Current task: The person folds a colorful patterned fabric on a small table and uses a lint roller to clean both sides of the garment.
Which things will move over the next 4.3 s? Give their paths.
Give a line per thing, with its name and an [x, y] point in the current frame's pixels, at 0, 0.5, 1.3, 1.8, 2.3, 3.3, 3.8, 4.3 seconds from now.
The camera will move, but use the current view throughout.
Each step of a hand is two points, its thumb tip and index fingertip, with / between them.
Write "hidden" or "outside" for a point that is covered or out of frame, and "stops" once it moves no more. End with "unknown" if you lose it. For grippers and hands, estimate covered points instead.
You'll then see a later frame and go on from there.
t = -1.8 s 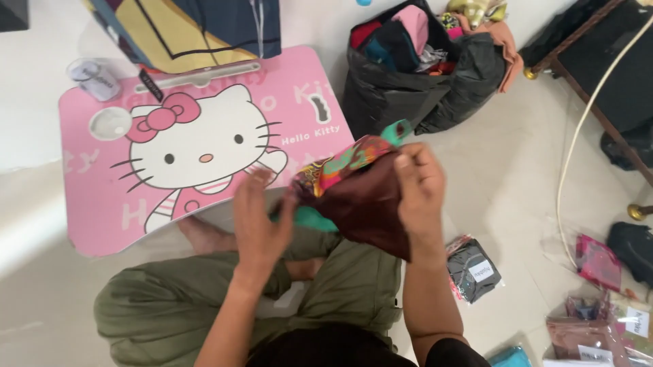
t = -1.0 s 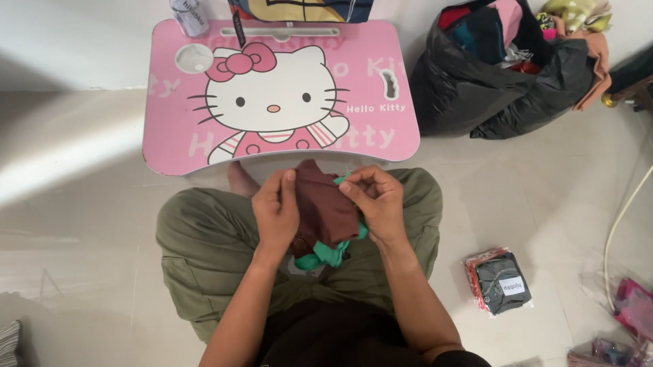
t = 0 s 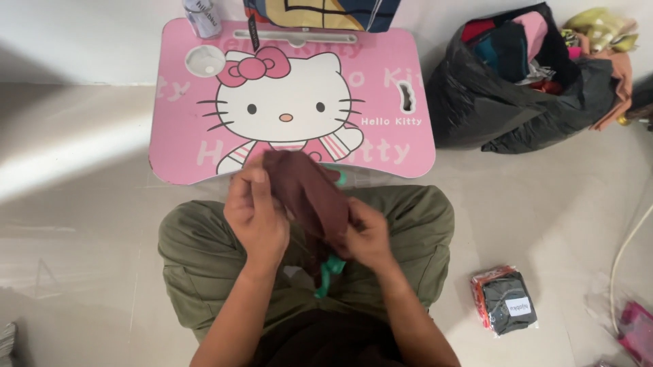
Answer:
brown and orange patterned scarf with green border: [311, 204] [365, 213] [337, 235] [337, 238] [329, 211] [344, 244] [360, 228] [338, 255]
left hand: [253, 178]/[272, 189] [375, 283]/[344, 214] [354, 228]/[352, 246] [349, 210]/[347, 207] [278, 147]/[289, 159] [298, 232]/[292, 216] [196, 191]/[213, 156] [338, 197]/[340, 177]
right hand: [336, 217]/[341, 223] [412, 189]/[398, 183] [361, 231]/[364, 221] [368, 196]/[372, 188] [399, 160]/[397, 157] [412, 202]/[395, 206] [561, 207]/[579, 187] [321, 221]/[340, 181]

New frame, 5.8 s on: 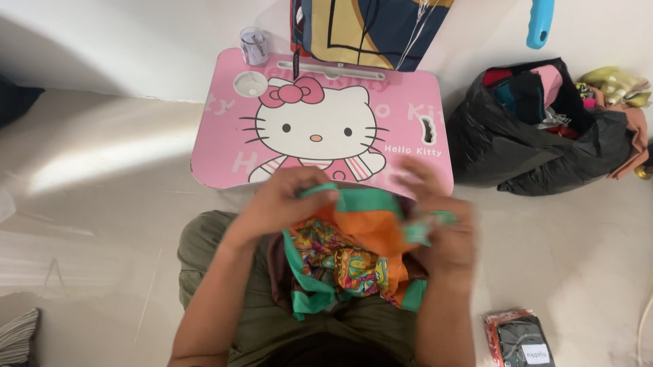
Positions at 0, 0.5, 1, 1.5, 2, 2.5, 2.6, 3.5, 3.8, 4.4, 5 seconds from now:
brown and orange patterned scarf with green border: [352, 250] [369, 240] [374, 252] [381, 222] [338, 235] [334, 230] [334, 228] [342, 240] [344, 236] [345, 238] [332, 232]
left hand: [338, 193]/[330, 203] [320, 226]/[325, 221] [389, 243]/[390, 194] [276, 193]/[281, 176] [346, 210]/[354, 183] [308, 196]/[302, 182] [299, 189]/[293, 180] [334, 198]/[350, 189] [356, 216]/[346, 179] [356, 205]/[363, 182] [301, 183]/[320, 167]
right hand: [419, 218]/[411, 221] [503, 166]/[495, 165] [446, 206]/[426, 217] [616, 195]/[593, 208] [363, 226]/[347, 218] [390, 193]/[381, 205] [392, 193]/[384, 204] [363, 198]/[362, 190] [370, 201]/[364, 183] [355, 195]/[358, 189] [332, 215]/[336, 198]

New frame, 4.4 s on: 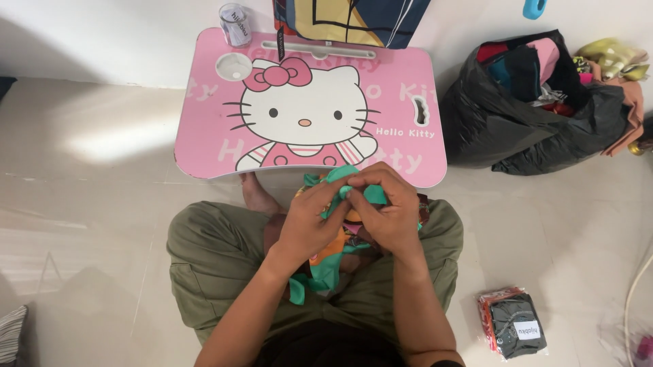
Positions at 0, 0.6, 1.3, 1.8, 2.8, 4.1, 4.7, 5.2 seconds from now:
brown and orange patterned scarf with green border: [339, 232] [325, 228] [264, 192] [263, 199] [340, 228] [357, 218] [346, 223] [356, 219]
left hand: [350, 198]/[356, 173] [290, 178]/[309, 161] outside [15, 37]/[40, 34] [335, 189]/[343, 175] [275, 197]/[274, 197] [280, 179]/[279, 184] [255, 183]/[248, 187]
right hand: [349, 188]/[351, 182] [324, 209]/[328, 192] [399, 189]/[417, 174] [410, 247]/[435, 245] [358, 205]/[366, 188] [523, 176]/[535, 180] [515, 181]/[534, 170] [536, 176]/[557, 194]

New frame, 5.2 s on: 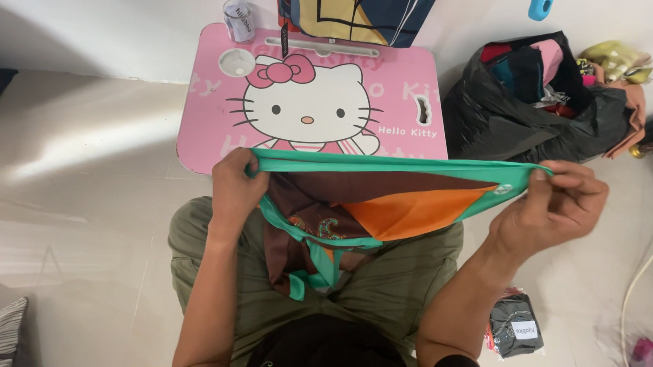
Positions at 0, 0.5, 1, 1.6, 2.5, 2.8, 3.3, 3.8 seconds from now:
brown and orange patterned scarf with green border: [357, 209] [356, 211] [350, 201] [337, 226] [343, 221] [342, 220] [367, 207] [382, 202]
left hand: [256, 173]/[249, 176] [252, 160]/[258, 148] [254, 147]/[262, 146] [318, 179]/[327, 185] [359, 187]/[362, 183] [354, 189]/[354, 185] [300, 197]/[299, 181] [236, 177]/[239, 160]
right hand: [538, 167]/[558, 186] [604, 223]/[620, 232] [632, 225]/[622, 228] [346, 180]/[347, 180] [383, 171]/[380, 175] [380, 171]/[377, 175] [469, 170]/[479, 174] [616, 190]/[617, 211]

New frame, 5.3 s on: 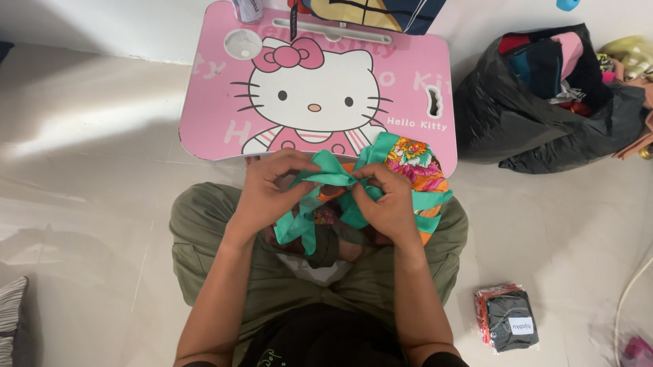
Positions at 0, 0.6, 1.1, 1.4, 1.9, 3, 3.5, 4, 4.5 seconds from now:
brown and orange patterned scarf with green border: [362, 196] [357, 195] [361, 194] [363, 194] [362, 192] [367, 190] [370, 188] [374, 189] [376, 188]
left hand: [317, 183]/[322, 169] [301, 167]/[288, 132] [319, 176]/[315, 167] [330, 175]/[325, 165] [333, 174]/[333, 166] [345, 171]/[345, 164] [350, 172]/[348, 165] [356, 171]/[349, 170] [358, 171]/[353, 170]
right hand: [357, 184]/[351, 176] [377, 177]/[380, 156] [387, 176]/[390, 156] [391, 172]/[392, 167] [389, 174]/[401, 164] [368, 174]/[377, 169] [367, 174]/[374, 171] [369, 175]/[362, 172] [369, 177]/[363, 172]

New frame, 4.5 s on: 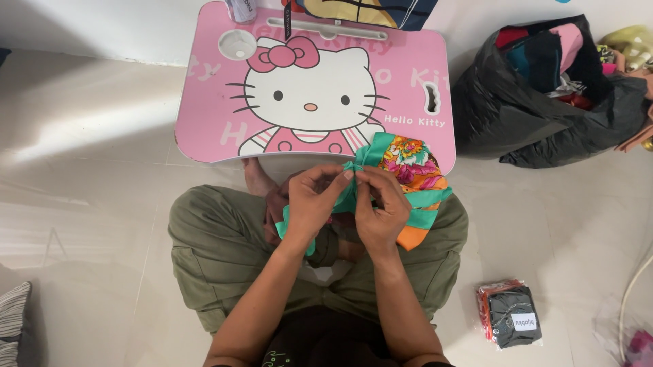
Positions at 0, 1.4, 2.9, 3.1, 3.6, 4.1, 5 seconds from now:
brown and orange patterned scarf with green border: [372, 188] [378, 183] [411, 206] [396, 205] [382, 193] [391, 192] [384, 194]
left hand: [353, 171]/[349, 170] [370, 184]/[378, 174] [285, 222]/[250, 216] [252, 221]/[220, 220] [204, 166]/[183, 183] [236, 173]/[217, 184] [214, 148]/[201, 160]
right hand: [365, 177]/[359, 172] [380, 180]/[382, 178] outside/[651, 129] outside [636, 131]/[638, 131] [611, 122]/[618, 120] [622, 166]/[620, 170]

